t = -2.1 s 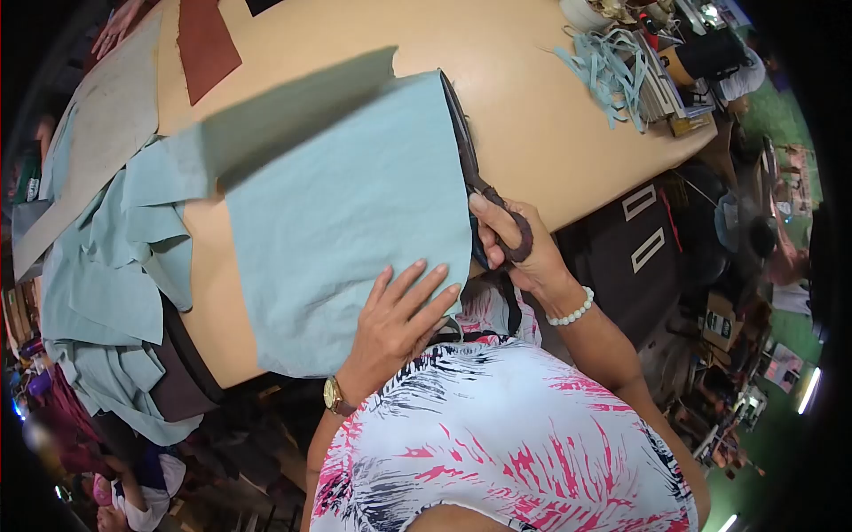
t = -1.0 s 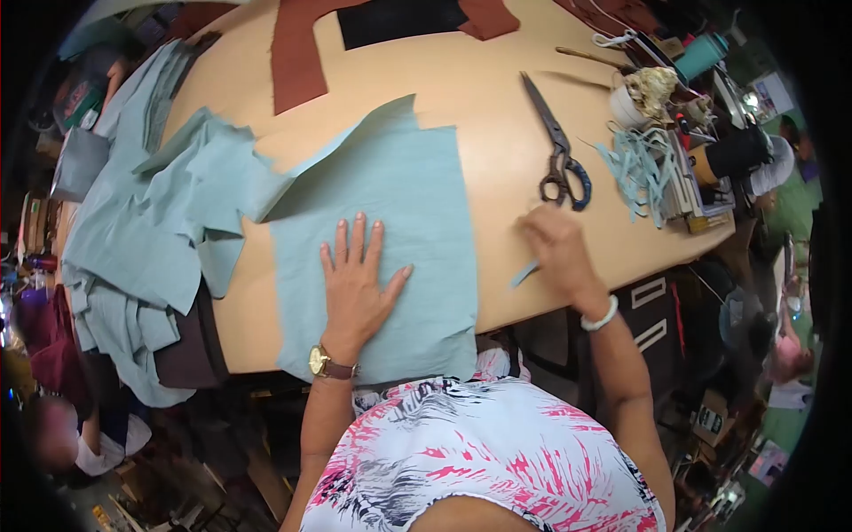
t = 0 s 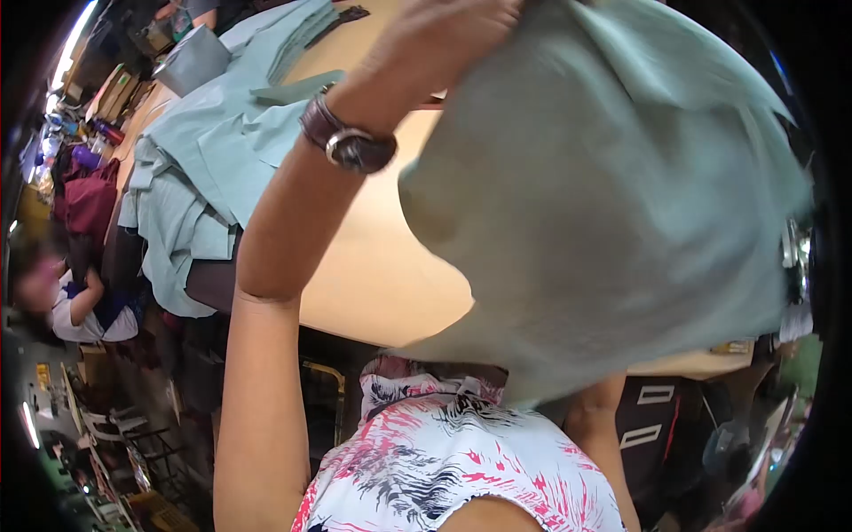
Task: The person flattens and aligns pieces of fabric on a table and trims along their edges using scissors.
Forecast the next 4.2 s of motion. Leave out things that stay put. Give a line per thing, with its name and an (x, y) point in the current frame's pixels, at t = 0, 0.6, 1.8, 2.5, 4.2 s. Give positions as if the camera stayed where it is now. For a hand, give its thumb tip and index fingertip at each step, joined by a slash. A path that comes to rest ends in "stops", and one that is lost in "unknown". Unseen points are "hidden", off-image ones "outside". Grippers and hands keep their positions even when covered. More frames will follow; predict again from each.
light blue fabric panel: (599, 199) (352, 168) (413, 198) (368, 152) (346, 93)
left hand: outside (321, 114)/(287, 89) (350, 98)/(309, 71) (358, 128)/(351, 106) unknown
right hand: (610, 198)/(581, 185) (554, 192)/(556, 191) (564, 189)/(556, 195) (556, 193)/(556, 192) unknown

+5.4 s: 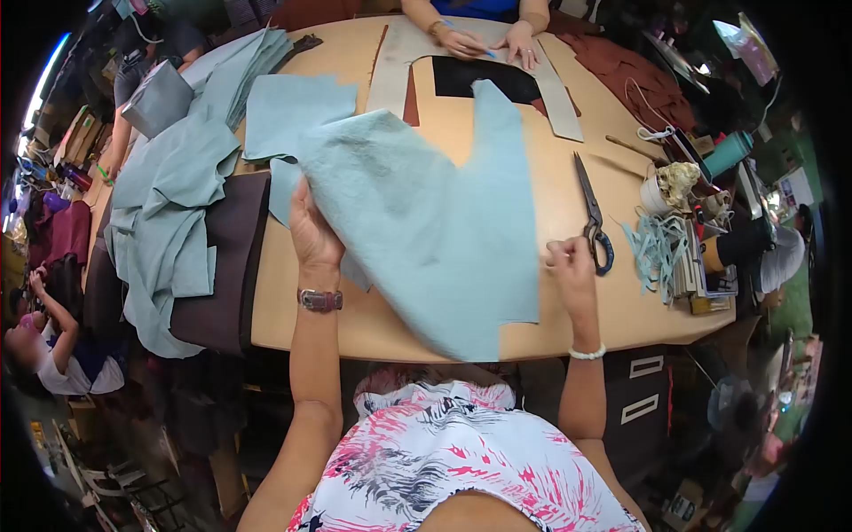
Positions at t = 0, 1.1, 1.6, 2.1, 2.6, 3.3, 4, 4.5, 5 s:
large dark scissors: (592, 215) (592, 215) (592, 215) (592, 215) (591, 238) (547, 369) (542, 349) (542, 354) (541, 346)
light blue fabric panel: (433, 233) (232, 72) (393, 257) (407, 265) (395, 265) (405, 272) stops
left hand: (309, 180)/(338, 166) outside (338, 204)/(313, 166) (494, 164)/(479, 134) (509, 290)/(507, 268) (521, 318)/(530, 306) (524, 324)/(531, 311) stops
right hand: (550, 250)/(555, 256) outside (511, 249)/(519, 222) (472, 325)/(490, 286) (583, 271)/(595, 259) (538, 431)/(548, 430) (529, 402)/(541, 403) (531, 407)/(545, 412) (534, 400)/(543, 401)

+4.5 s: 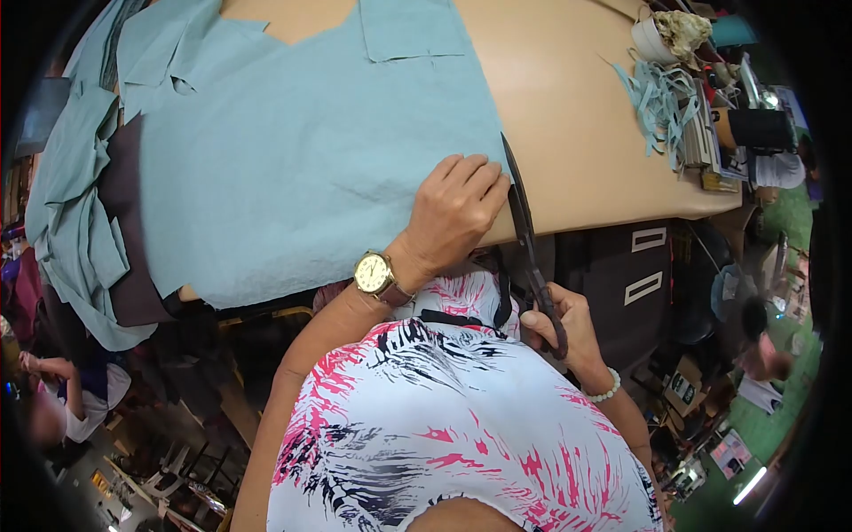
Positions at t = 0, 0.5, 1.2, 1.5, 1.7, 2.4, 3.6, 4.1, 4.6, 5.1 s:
large dark scissors: (524, 239) (522, 228) (516, 221) (514, 225) (513, 226) (509, 205) (506, 190) (506, 194) (507, 199) (506, 201)
light blue fabric panel: (317, 160) (318, 157) (316, 165) (315, 168) (316, 169) (322, 171) (324, 172) (325, 175) (325, 175) (319, 168)
left hand: (493, 197)/(503, 179) (493, 200)/(503, 183) (491, 211)/(501, 196) (491, 214)/(500, 199) (489, 214)/(499, 200) (490, 235)/(499, 218) (486, 251)/(495, 234) (482, 257)/(496, 237) (479, 260)/(494, 240) (466, 187)/(487, 156)
right hand: (517, 315)/(537, 317) (520, 307)/(533, 304) (515, 290)/(527, 293) (512, 295)/(527, 298) (510, 296)/(526, 301) (511, 265)/(511, 280) (516, 241)/(508, 260) (516, 248)/(509, 261) (513, 251)/(510, 266) (504, 256)/(502, 272)

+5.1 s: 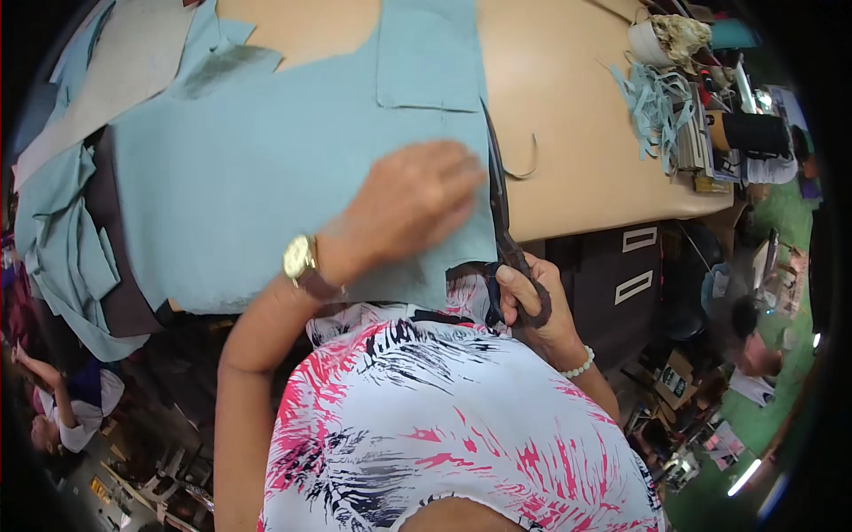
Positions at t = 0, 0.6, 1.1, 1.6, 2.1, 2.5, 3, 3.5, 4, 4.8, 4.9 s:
large dark scissors: (499, 213) (504, 209) (506, 204) (498, 193) (499, 190) (499, 192) (499, 196) (498, 190) (502, 190) (506, 196) (507, 197)
light blue fabric panel: (309, 180) (350, 152) (321, 155) (321, 163) (323, 167) (323, 168) (323, 169) (323, 170) (325, 173) (326, 179) (327, 180)
left hand: (458, 197)/(481, 167) outside (458, 138)/(472, 91) (452, 143)/(476, 111) (453, 147)/(477, 115) (453, 148)/(478, 118) unknown
right hand: (497, 267)/(494, 281) (501, 270)/(499, 274) (506, 271)/(512, 280) (501, 256)/(500, 272) (499, 254)/(492, 267) (494, 255)/(491, 267) (484, 261)/(482, 269) (484, 247)/(485, 262) (493, 250)/(490, 265) stops

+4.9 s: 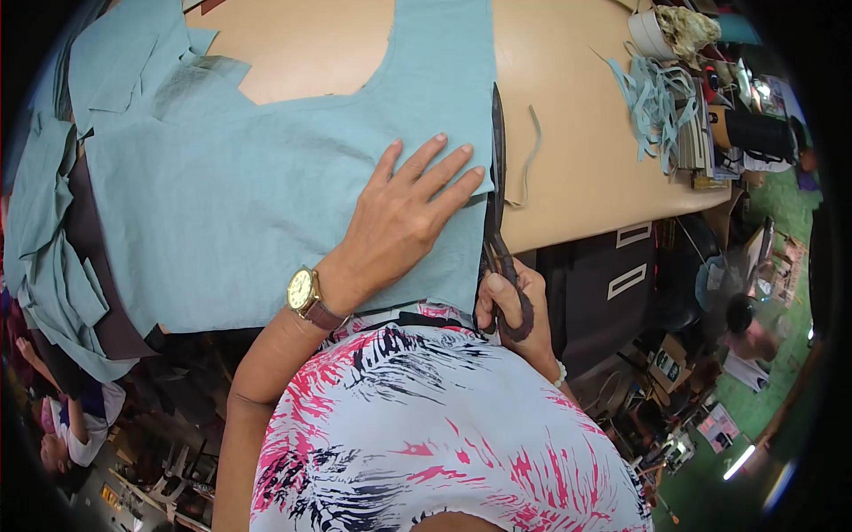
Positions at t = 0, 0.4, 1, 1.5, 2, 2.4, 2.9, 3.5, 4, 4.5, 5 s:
large dark scissors: (495, 213) (497, 215) (505, 196) (504, 201) (505, 207) (510, 191) (510, 193) (508, 206) (510, 209) (497, 200) (490, 200)
light blue fabric panel: (301, 203) (301, 203) (303, 214) (302, 215) (302, 213) (301, 218) (289, 218) (274, 217) (272, 208) (257, 231) (252, 235)
left hand: (447, 200)/(476, 170) (447, 202)/(477, 172) (452, 229)/(481, 198) (451, 233)/(482, 201) (449, 232)/(482, 202) (442, 251)/(481, 221) unknown
right hand: (482, 276)/(482, 285) (478, 278)/(481, 288) (506, 254)/(493, 277) (499, 258)/(494, 281) (494, 262)/(487, 281) (512, 240)/(497, 263) (505, 242)/(495, 263) (492, 250)/(487, 268) (493, 259)/(498, 283) (499, 293)/(486, 291) (480, 295)/(474, 285)

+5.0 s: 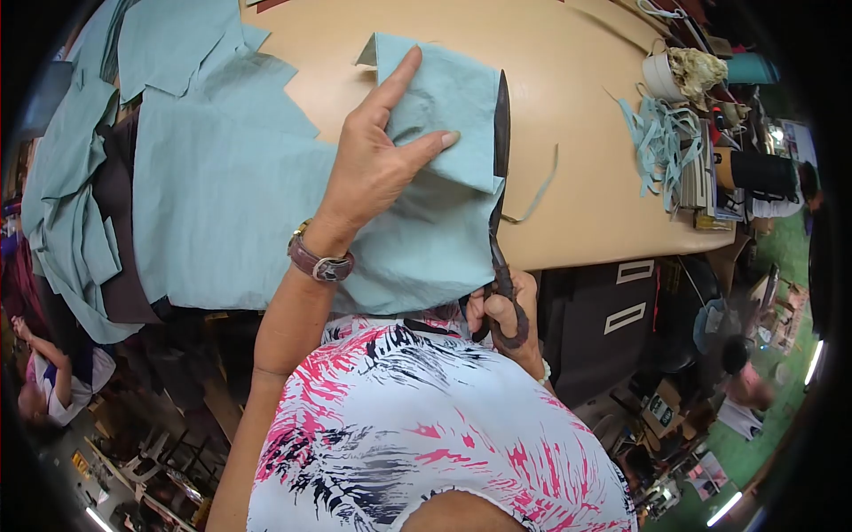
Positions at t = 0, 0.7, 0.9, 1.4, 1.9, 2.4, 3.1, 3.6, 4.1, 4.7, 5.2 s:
light blue fabric panel: (282, 215) (284, 220) (284, 222) (266, 221) (262, 223) (264, 221) (273, 224) (279, 224) (281, 221) (286, 224) (296, 221)
left hand: (450, 138)/(417, 58) (449, 140)/(415, 55) (445, 129)/(412, 59) (428, 118)/(411, 44) (432, 139)/(414, 42) (430, 140)/(414, 44) (440, 171)/(429, 72) (441, 177)/(431, 80) (444, 182)/(437, 84) (442, 205)/(438, 106) (444, 207)/(439, 106)
right hand: (479, 300)/(474, 293) (466, 305)/(469, 297) (460, 305)/(465, 299) (468, 325)/(464, 301) (471, 318)/(465, 297) (461, 317)/(457, 289) (473, 307)/(462, 285) (476, 298)/(466, 294) (460, 302)/(463, 294) (466, 285)/(465, 266) (458, 278)/(469, 280)

